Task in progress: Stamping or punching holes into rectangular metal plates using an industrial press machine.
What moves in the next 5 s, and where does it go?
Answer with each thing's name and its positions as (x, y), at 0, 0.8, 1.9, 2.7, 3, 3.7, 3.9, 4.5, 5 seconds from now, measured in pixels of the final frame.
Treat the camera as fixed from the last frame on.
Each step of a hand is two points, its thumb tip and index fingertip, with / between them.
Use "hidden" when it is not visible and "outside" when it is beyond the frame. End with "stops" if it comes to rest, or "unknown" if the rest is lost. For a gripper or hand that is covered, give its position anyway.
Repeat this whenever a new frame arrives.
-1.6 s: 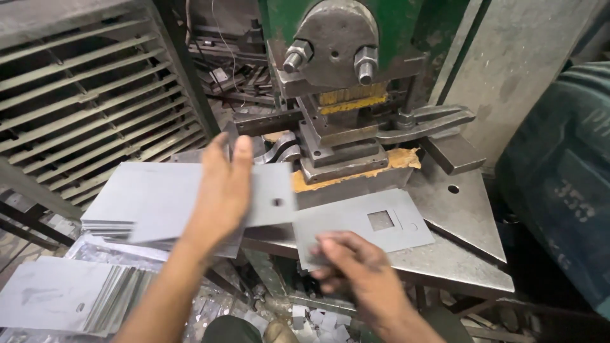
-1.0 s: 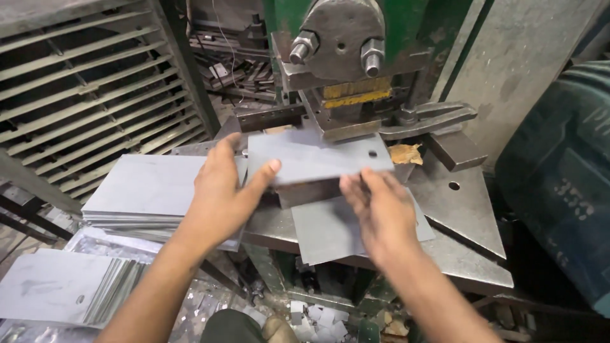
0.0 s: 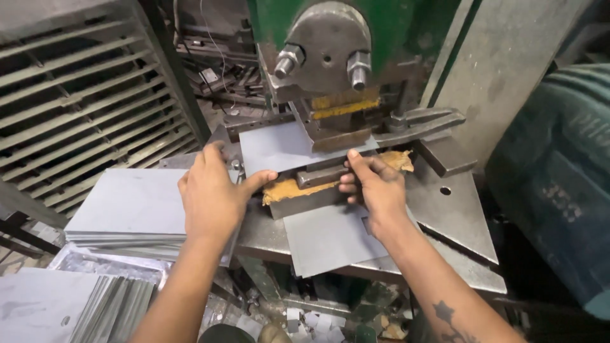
gray metal plate: (305, 146) (304, 144) (347, 231) (347, 238) stops
gray metal plate: (148, 202) (148, 202) (148, 202) (246, 206) (307, 182) (296, 149) (296, 149) (306, 149) (306, 148)
gray metal plate: hidden hidden hidden (138, 202) (217, 200) (200, 213) stops
left hand: (273, 175)/(220, 146) (273, 172)/(222, 151) (135, 129)/(140, 153) (246, 164)/(211, 144) (207, 186)/(181, 159) (230, 187)/(189, 141) (256, 181)/(206, 140) (267, 179)/(209, 146) (267, 180)/(209, 148)
right hand: (353, 154)/(350, 167) (354, 154)/(350, 168) (401, 233)/(399, 253) (332, 208)/(323, 208) (376, 164)/(366, 170) (324, 161)/(322, 169) (326, 160)/(324, 168) (337, 162)/(338, 167) (338, 162)/(338, 168)

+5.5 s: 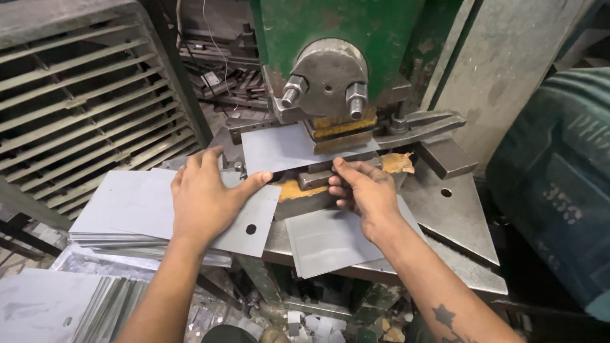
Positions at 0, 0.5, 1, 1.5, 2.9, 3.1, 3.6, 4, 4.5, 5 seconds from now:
gray metal plate: (307, 148) (315, 157) (362, 230) (354, 236) (354, 236) (354, 236) (354, 236) (354, 236) hidden hidden
gray metal plate: (205, 213) (205, 213) (199, 214) (249, 215) (308, 151) (308, 150) (311, 150) (313, 150) (367, 225) (360, 233)
left hand: (267, 178)/(216, 149) (244, 158)/(236, 167) (226, 148)/(218, 153) (285, 179)/(240, 160) (273, 181)/(235, 145) (272, 181)/(236, 148) (269, 180)/(232, 146) (267, 175)/(230, 141) (241, 155)/(228, 150) (225, 157)/(218, 146)
right hand: (340, 161)/(340, 170) (347, 163)/(342, 166) (404, 243)/(396, 250) (311, 245)/(303, 247) (351, 161)/(352, 172) (350, 160)/(351, 171) (349, 161)/(350, 173) (352, 156)/(347, 164) (404, 237)/(398, 243) (390, 233)/(386, 252)

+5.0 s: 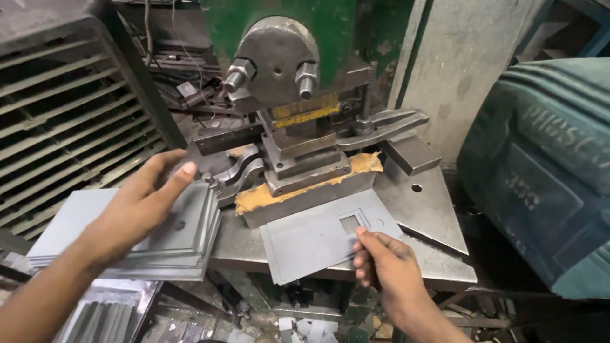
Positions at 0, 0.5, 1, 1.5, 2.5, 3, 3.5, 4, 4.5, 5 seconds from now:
gray metal plate: (119, 224) (135, 227) (129, 212) (206, 242) (268, 152) (268, 158) (273, 156) (276, 149) (296, 168) (327, 228)
gray metal plate: hidden hidden hidden (132, 225) (137, 225) (133, 235) (146, 224) (146, 224) (146, 224) (140, 223)
left hand: (190, 168)/(185, 157) (213, 210)/(188, 171) (168, 169)/(179, 160) (237, 219)/(206, 181) (241, 207)/(189, 151) (235, 192)/(183, 159) (236, 187)/(182, 155) (240, 183)/(203, 163) (217, 162)/(206, 186) (228, 173)/(214, 174)
right hand: (363, 230)/(360, 250) (255, 270)/(246, 259) (219, 253)/(203, 231) (265, 267)/(254, 249) (323, 158)/(324, 164) (320, 161)/(324, 167) (322, 160)/(325, 169) (326, 160)/(329, 169) (321, 173)/(316, 177) (354, 247)/(353, 263)

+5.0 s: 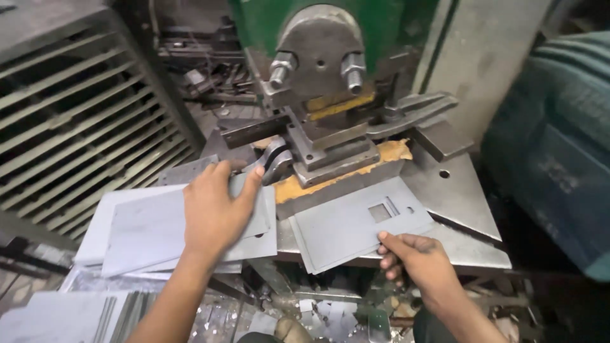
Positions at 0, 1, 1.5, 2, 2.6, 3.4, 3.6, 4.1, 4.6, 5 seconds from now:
gray metal plate: (362, 223) (377, 226) (376, 249) stops
gray metal plate: (181, 227) (175, 226) (157, 223) (303, 203) (305, 147) (313, 150) (314, 150) (317, 151) (326, 159) (379, 212)
left hand: (258, 171)/(243, 172) (252, 182)/(241, 179) (161, 150)/(118, 144) (286, 180)/(228, 157) (282, 188)/(216, 148) (277, 183)/(208, 155) (277, 183)/(208, 155) (277, 183)/(209, 155) (251, 162)/(220, 147) (231, 157)/(212, 154)
right hand: (384, 237)/(382, 253) (385, 233)/(383, 252) (384, 233)/(379, 249) (371, 198)/(363, 200) (359, 149)/(359, 154) (358, 151)/(361, 162) (358, 152)/(360, 161) (360, 151)/(363, 162) (346, 149)/(340, 159) (392, 216)/(387, 220)

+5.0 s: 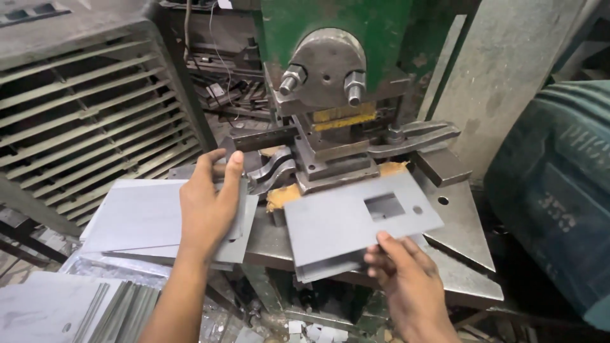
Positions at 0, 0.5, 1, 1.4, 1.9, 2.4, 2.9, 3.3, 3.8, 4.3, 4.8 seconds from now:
gray metal plate: (360, 217) (364, 244) stops
gray metal plate: (160, 217) (203, 208) (257, 278) (275, 270) (313, 169) (309, 160) (312, 162) (316, 161) (314, 159) (310, 160) (329, 185)
left hand: (237, 157)/(221, 153) (253, 166)/(210, 147) (277, 169)/(248, 154) (241, 147)/(239, 151) (236, 161)/(217, 153) (273, 189)/(225, 153) (276, 186)/(215, 160) (277, 184)/(216, 159) (277, 183)/(218, 161) (270, 178)/(241, 162) (254, 168)/(253, 184)
right hand: (383, 233)/(378, 238) (335, 245)/(326, 257) (310, 233)/(304, 241) (316, 250)/(321, 255) (345, 180)/(344, 184) (340, 169)/(337, 180) (357, 165)/(360, 179) (357, 165)/(359, 180) (358, 165)/(361, 181) (341, 175)/(338, 183) (358, 195)/(355, 197)

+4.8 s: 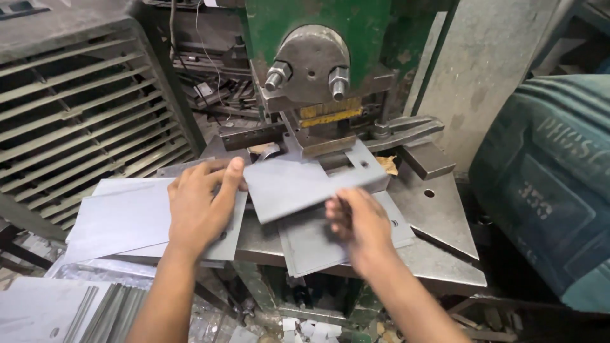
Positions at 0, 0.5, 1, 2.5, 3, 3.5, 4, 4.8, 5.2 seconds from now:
gray metal plate: (315, 181) (346, 231) (338, 233) (338, 233) (338, 233) (338, 233) (338, 233) hidden hidden
gray metal plate: (148, 223) (151, 219) (237, 225) (296, 153) (295, 154) (293, 154) (292, 149) (345, 222) (344, 230)
gray metal plate: hidden hidden (148, 215) (162, 216) (162, 216) (162, 216) (162, 216) (162, 212) (158, 215)
left hand: (240, 167)/(240, 184) (210, 153)/(203, 156) (281, 182)/(245, 166) (260, 183)/(208, 157) (260, 183)/(209, 158) (261, 182)/(209, 158) (261, 180)/(233, 165) (233, 159)/(225, 169) (230, 164)/(222, 170)
right hand: (343, 191)/(340, 193) (370, 241)/(372, 257) (296, 241)/(288, 241) (334, 163)/(334, 172) (333, 164)/(335, 173) (334, 164)/(336, 174) (336, 163)/(338, 172) (366, 233)/(362, 244) (365, 242)/(359, 270)

